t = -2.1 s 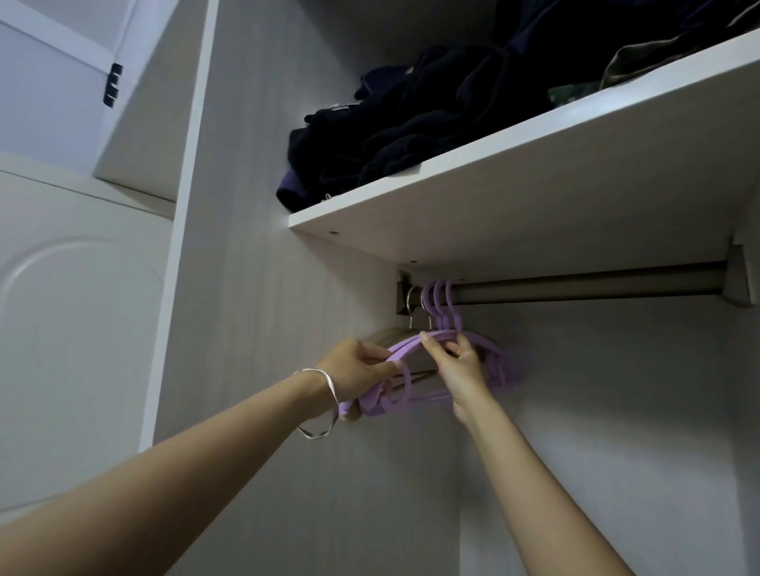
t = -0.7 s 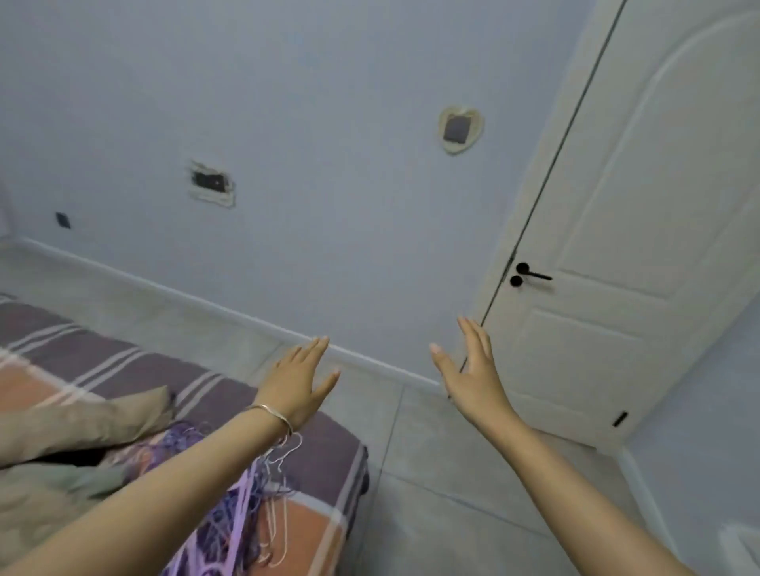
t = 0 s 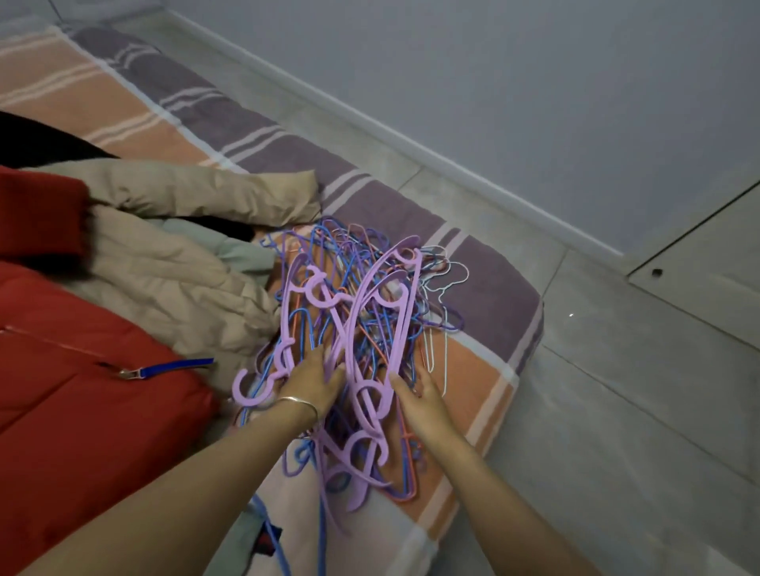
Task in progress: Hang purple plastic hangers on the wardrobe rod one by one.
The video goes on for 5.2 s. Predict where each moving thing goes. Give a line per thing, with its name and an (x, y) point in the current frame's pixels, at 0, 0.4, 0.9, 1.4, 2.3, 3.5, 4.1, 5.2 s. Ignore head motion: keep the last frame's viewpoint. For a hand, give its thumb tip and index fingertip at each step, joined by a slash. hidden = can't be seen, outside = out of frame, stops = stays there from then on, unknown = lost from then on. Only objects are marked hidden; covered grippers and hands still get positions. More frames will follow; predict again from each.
purple plastic hanger: (382, 330) (384, 328) (412, 321) outside hidden hidden hidden hidden
left hand: (344, 365)/(323, 341) (368, 384)/(356, 378) (389, 352)/(386, 342) outside unknown
right hand: (388, 375)/(406, 356) (378, 380)/(384, 374) (411, 334)/(405, 323) outside unknown

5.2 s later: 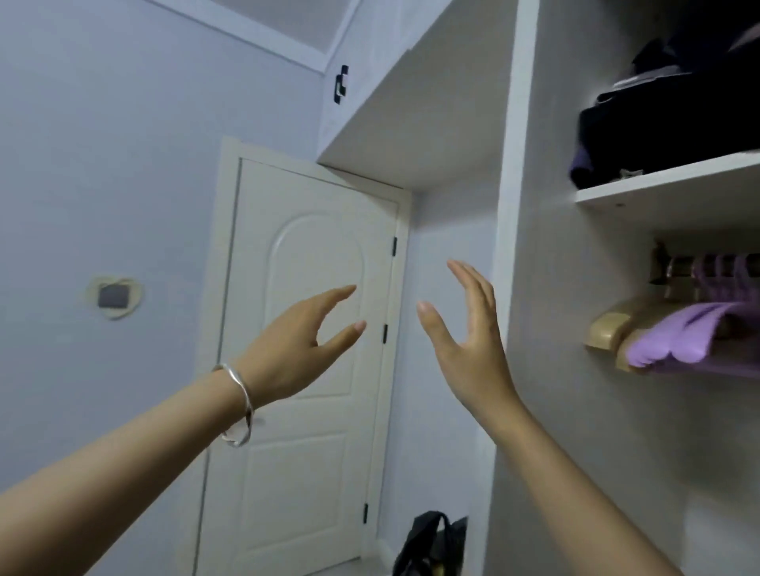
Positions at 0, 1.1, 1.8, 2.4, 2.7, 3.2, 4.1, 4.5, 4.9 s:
purple plastic hanger: hidden hidden hidden outside outside (274, 499) outside outside outside

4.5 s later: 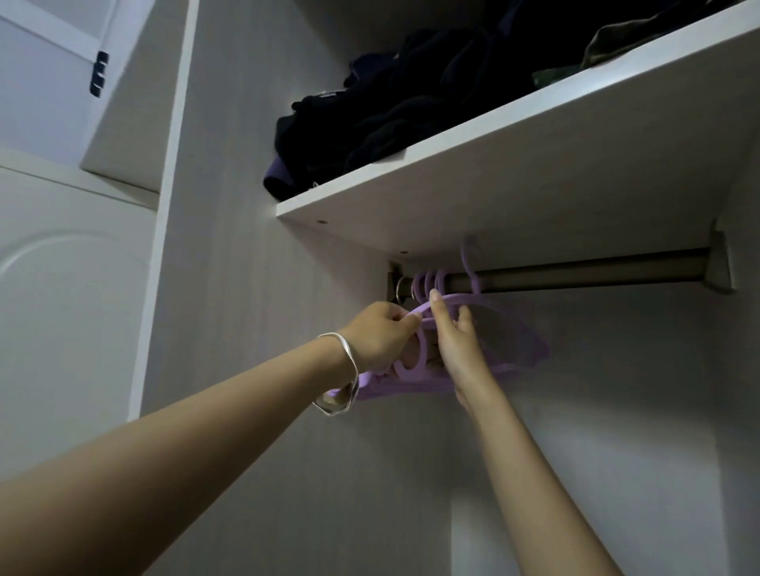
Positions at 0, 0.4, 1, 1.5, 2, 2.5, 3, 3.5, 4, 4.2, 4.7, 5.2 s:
purple plastic hanger: (469, 333) (455, 345) (442, 354) (443, 358) (443, 358) (443, 358) (443, 358) (443, 358) (443, 358) (443, 358) (443, 358) hidden
purple plastic hanger: hidden hidden hidden hidden hidden hidden hidden hidden hidden hidden outside (372, 398)
left hand: (419, 310)/(417, 338) (416, 343)/(414, 352) (377, 367)/(379, 355) (43, 373)/(88, 318) unknown
right hand: (427, 283)/(450, 295) (429, 309)/(441, 313) (423, 332)/(461, 320) (189, 312)/(258, 266) unknown

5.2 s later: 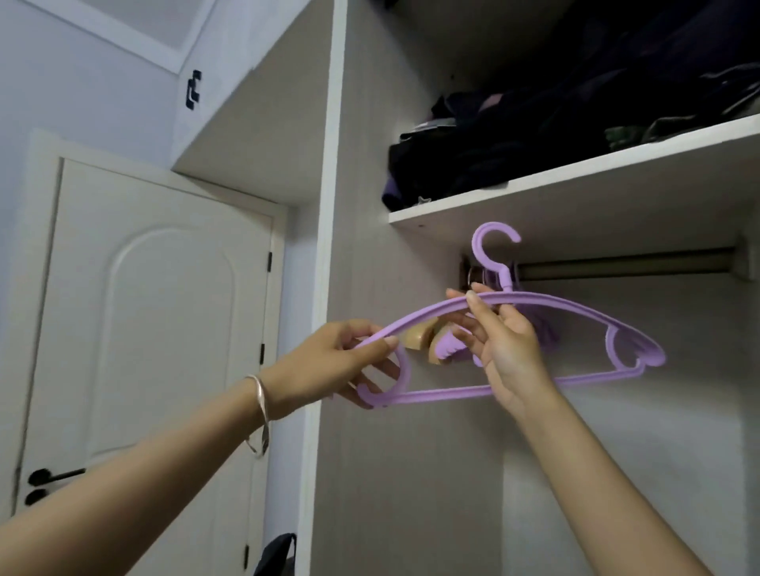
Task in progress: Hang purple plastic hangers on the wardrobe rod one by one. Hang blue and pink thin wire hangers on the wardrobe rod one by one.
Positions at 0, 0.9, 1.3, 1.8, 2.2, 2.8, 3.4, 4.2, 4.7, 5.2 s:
purple plastic hanger: (511, 342) (528, 317) (525, 328) (517, 328) stops
left hand: (398, 336)/(404, 353) (531, 294)/(526, 317) (525, 318)/(520, 335) (447, 321)/(448, 328) (317, 324)/(310, 302) unknown
right hand: (468, 298)/(469, 287) (527, 282)/(516, 291) (509, 300)/(519, 301) (498, 301)/(529, 278) (391, 309)/(421, 275) outside unknown

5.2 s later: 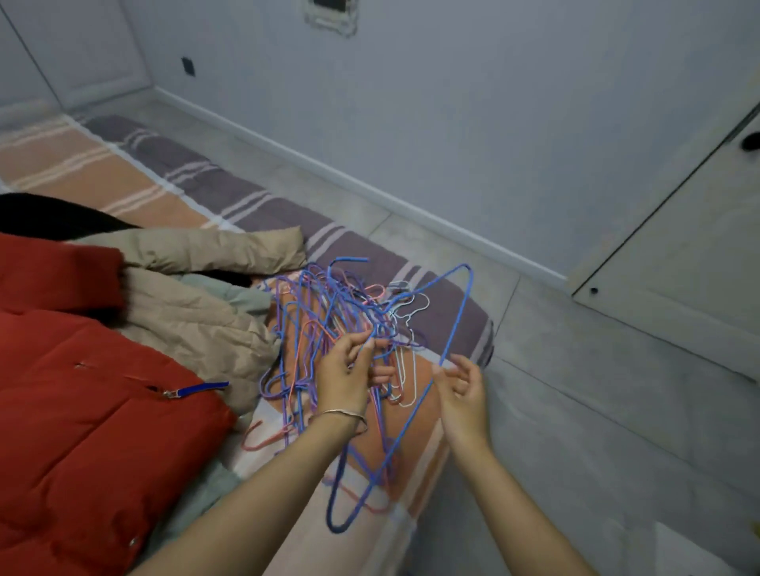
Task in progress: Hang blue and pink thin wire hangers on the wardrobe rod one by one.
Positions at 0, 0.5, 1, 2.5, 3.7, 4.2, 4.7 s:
left hand: (369, 341)/(377, 339) outside unknown
right hand: (433, 366)/(444, 356) outside unknown

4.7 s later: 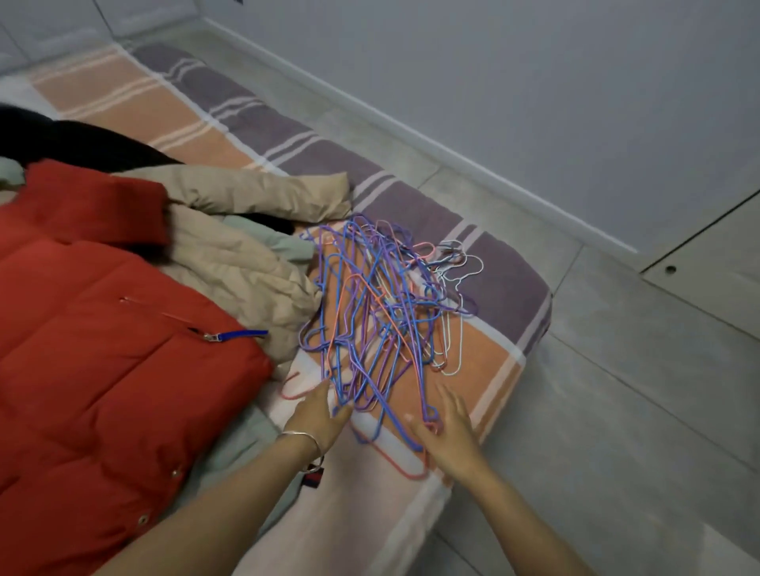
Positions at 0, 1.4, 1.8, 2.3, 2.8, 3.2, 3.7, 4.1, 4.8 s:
pink wire hanger: (362, 386) (518, 258) hidden hidden hidden hidden hidden hidden hidden
left hand: (357, 402)/(336, 381) (429, 228)/(452, 242) unknown
right hand: (401, 417)/(436, 379) (529, 303)/(560, 284) unknown

